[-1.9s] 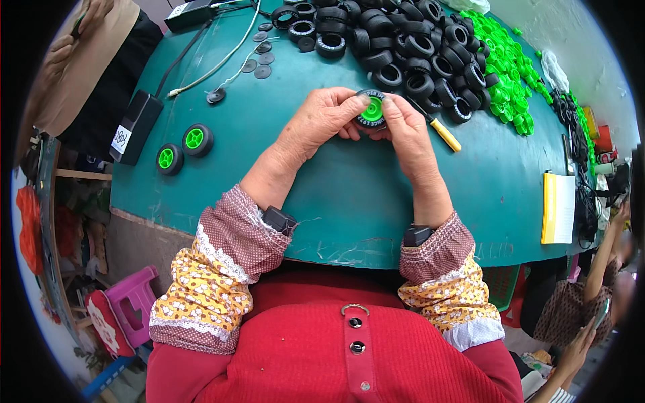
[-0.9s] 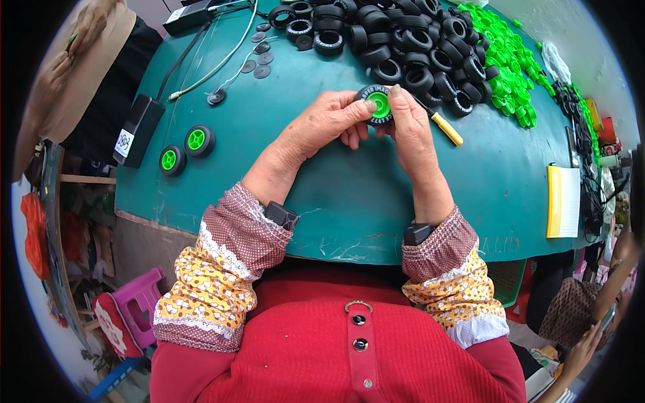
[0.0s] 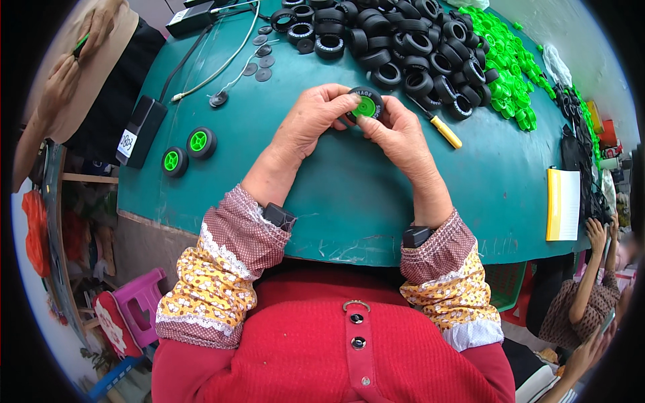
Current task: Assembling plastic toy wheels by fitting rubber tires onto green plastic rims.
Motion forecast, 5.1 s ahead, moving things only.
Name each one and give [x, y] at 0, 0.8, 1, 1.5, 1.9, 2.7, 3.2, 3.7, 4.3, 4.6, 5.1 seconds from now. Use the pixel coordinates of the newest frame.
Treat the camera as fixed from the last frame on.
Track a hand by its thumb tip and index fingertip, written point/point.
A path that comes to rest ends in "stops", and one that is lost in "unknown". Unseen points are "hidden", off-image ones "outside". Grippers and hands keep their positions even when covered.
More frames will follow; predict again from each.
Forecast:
toy wheel with black tire and green rim: [363, 107] [371, 103] [366, 94] [187, 190] [176, 208] [385, 76] [370, 85] [326, 82] [349, 90] stops
yellow-handled screwdriver: [438, 124] [438, 124] [438, 124] [438, 124] [438, 124] [438, 124] [438, 124] [434, 105] [397, 132] [393, 132] [383, 114]
left hand: [355, 92]/[358, 95] [370, 108]/[373, 87] [366, 96]/[371, 77] [190, 194]/[196, 194] [178, 205]/[186, 205] [363, 66]/[377, 80] [350, 70]/[369, 70] [330, 76]/[337, 69] [365, 92]/[363, 77] [363, 94]/[360, 75] [361, 96]/[360, 75]
right hand: [360, 119]/[364, 107] [384, 86]/[369, 93] [383, 77]/[367, 83] [195, 177]/[193, 175] [180, 203]/[180, 203] [387, 87]/[394, 71] [375, 112]/[384, 81] [435, 107]/[439, 101] [386, 117]/[377, 97] [385, 99]/[369, 88] [373, 105]/[368, 86]

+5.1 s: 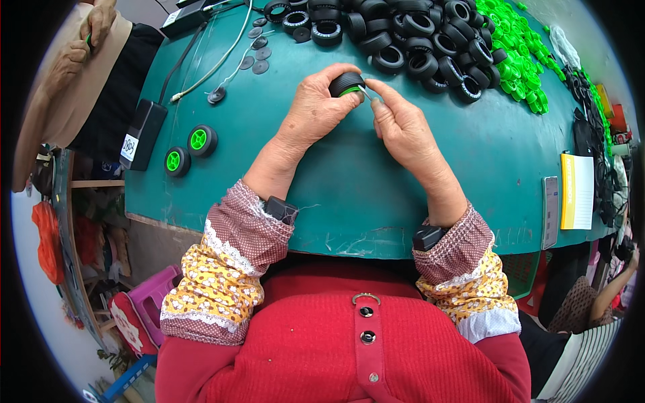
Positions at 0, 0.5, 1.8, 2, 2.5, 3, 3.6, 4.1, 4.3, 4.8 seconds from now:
toy wheel with black tire and green rim: [348, 87] [350, 86] [367, 84] [367, 86] [366, 87] [368, 81] stops
yellow-handled screwdriver: [383, 113] [384, 112] [395, 109] [395, 110] [389, 110] [397, 107] [392, 110] [385, 112] [389, 106] [386, 111]
left hand: [361, 95]/[361, 74] [361, 96]/[362, 70] [373, 92]/[376, 68] [373, 94]/[374, 72] [375, 97]/[374, 79] [384, 91]/[384, 62] [376, 92]/[376, 72] [372, 98]/[374, 78] [378, 86]/[377, 62] [373, 95]/[376, 73]
right hand: [374, 104]/[369, 86] [374, 105]/[371, 88] [385, 94]/[387, 95] [386, 94]/[391, 89] [379, 94]/[385, 95] [390, 86]/[387, 68] [387, 96]/[384, 73] [379, 98]/[374, 76] stops

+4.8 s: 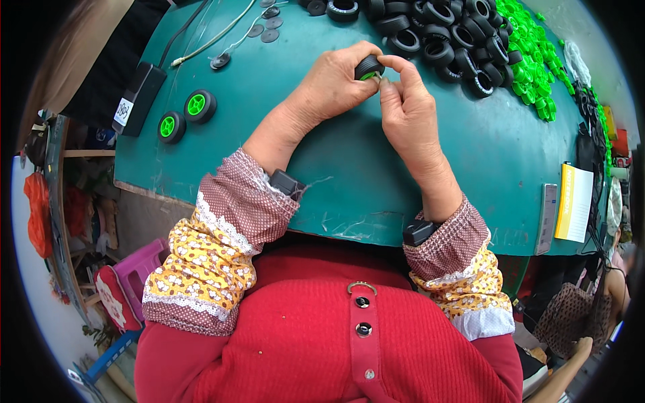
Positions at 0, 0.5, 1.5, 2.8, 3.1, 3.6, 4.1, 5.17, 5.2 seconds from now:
toy wheel with black tire and green rim: [369, 70] [371, 71] [371, 72] [375, 61] [379, 68] [384, 80] [383, 81] [371, 71] [370, 70]
yellow-handled screwdriver: [390, 99] [395, 96] [397, 103] [444, 101] stops
left hand: [377, 83]/[382, 62] [381, 79]/[382, 59] [381, 85]/[382, 61] [384, 54]/[386, 60] [379, 59]/[382, 64] [384, 60]/[385, 68] [379, 51]/[377, 63] [370, 37]/[364, 54] [370, 36]/[363, 54]
right hand: [385, 84]/[384, 63] [390, 85]/[390, 63] [392, 84]/[389, 67] [392, 58]/[384, 61] [396, 63]/[384, 66] [400, 62]/[387, 66] [394, 65]/[384, 70] [380, 46]/[362, 60] [380, 45]/[362, 59]

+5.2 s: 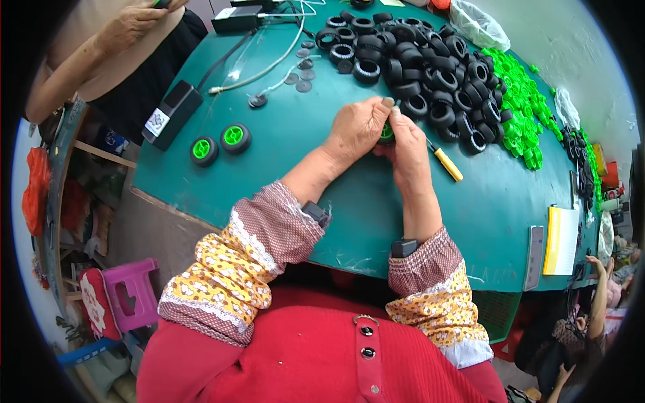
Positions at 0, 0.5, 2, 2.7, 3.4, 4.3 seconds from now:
toy wheel with black tire and green rim: [386, 129] [386, 121] [387, 133] [373, 123] [371, 110] [377, 128]
left hand: [390, 100]/[381, 114] [382, 93]/[385, 111] [399, 150]/[395, 148] [387, 136]/[383, 128] [393, 131]/[391, 131] [394, 141]/[389, 143]

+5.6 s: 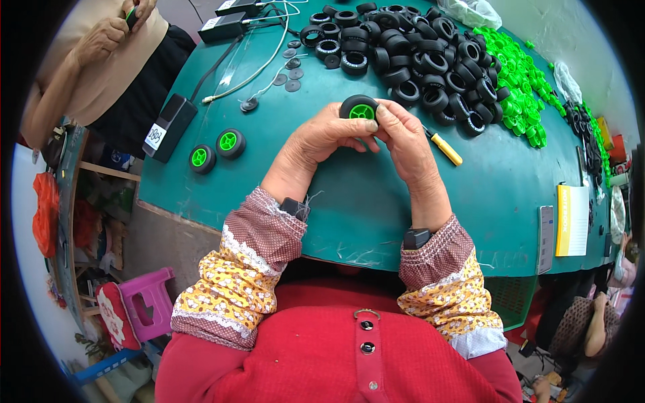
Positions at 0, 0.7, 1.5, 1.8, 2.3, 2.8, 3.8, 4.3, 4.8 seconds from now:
toy wheel with black tire and green rim: [360, 112] [370, 120] [365, 114] [369, 121] [377, 119] [367, 105] [374, 124] [376, 125] [361, 103]
left hand: [375, 122]/[382, 120] [388, 135]/[381, 139] [378, 116]/[379, 112] [388, 131]/[384, 131] [395, 132]/[387, 132] [352, 85]/[374, 99] [387, 126]/[389, 120] [392, 131]/[389, 131] [369, 93]/[377, 101]
right hand: [382, 106]/[366, 105] [377, 107]/[365, 106] [387, 102]/[376, 106] [383, 106]/[367, 110] [390, 100]/[372, 104] [383, 105]/[377, 94] [387, 103]/[369, 106] [385, 104]/[369, 109] [388, 103]/[374, 91]

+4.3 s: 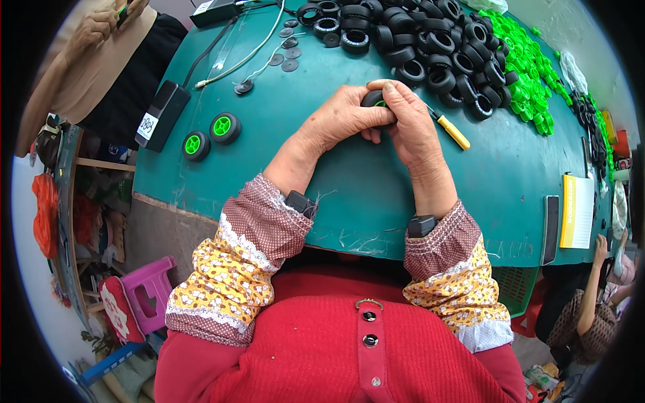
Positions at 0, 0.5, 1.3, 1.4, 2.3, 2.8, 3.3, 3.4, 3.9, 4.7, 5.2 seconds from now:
toy wheel with black tire and green rim: [378, 106] [362, 82] [382, 102] [379, 105] [377, 100] [376, 97] [378, 104] [375, 103] [370, 91] [376, 98] [379, 104]
left hand: [396, 113]/[392, 113] [370, 72]/[379, 81] [388, 102]/[390, 101] [394, 110]/[394, 108] [396, 97]/[398, 96] [369, 75]/[380, 82] [389, 116]/[387, 105] [388, 113]/[383, 98] [359, 74]/[372, 77] [379, 91]/[380, 86] [384, 103]/[380, 93]
right hand: [388, 84]/[371, 89] [391, 83]/[375, 71] [396, 85]/[378, 86] [391, 87]/[373, 89] [389, 83]/[375, 76] [386, 82]/[374, 79] [390, 85]/[378, 84] [388, 84]/[375, 83] [354, 109]/[374, 72] [388, 82]/[379, 80] [387, 86]/[378, 89]

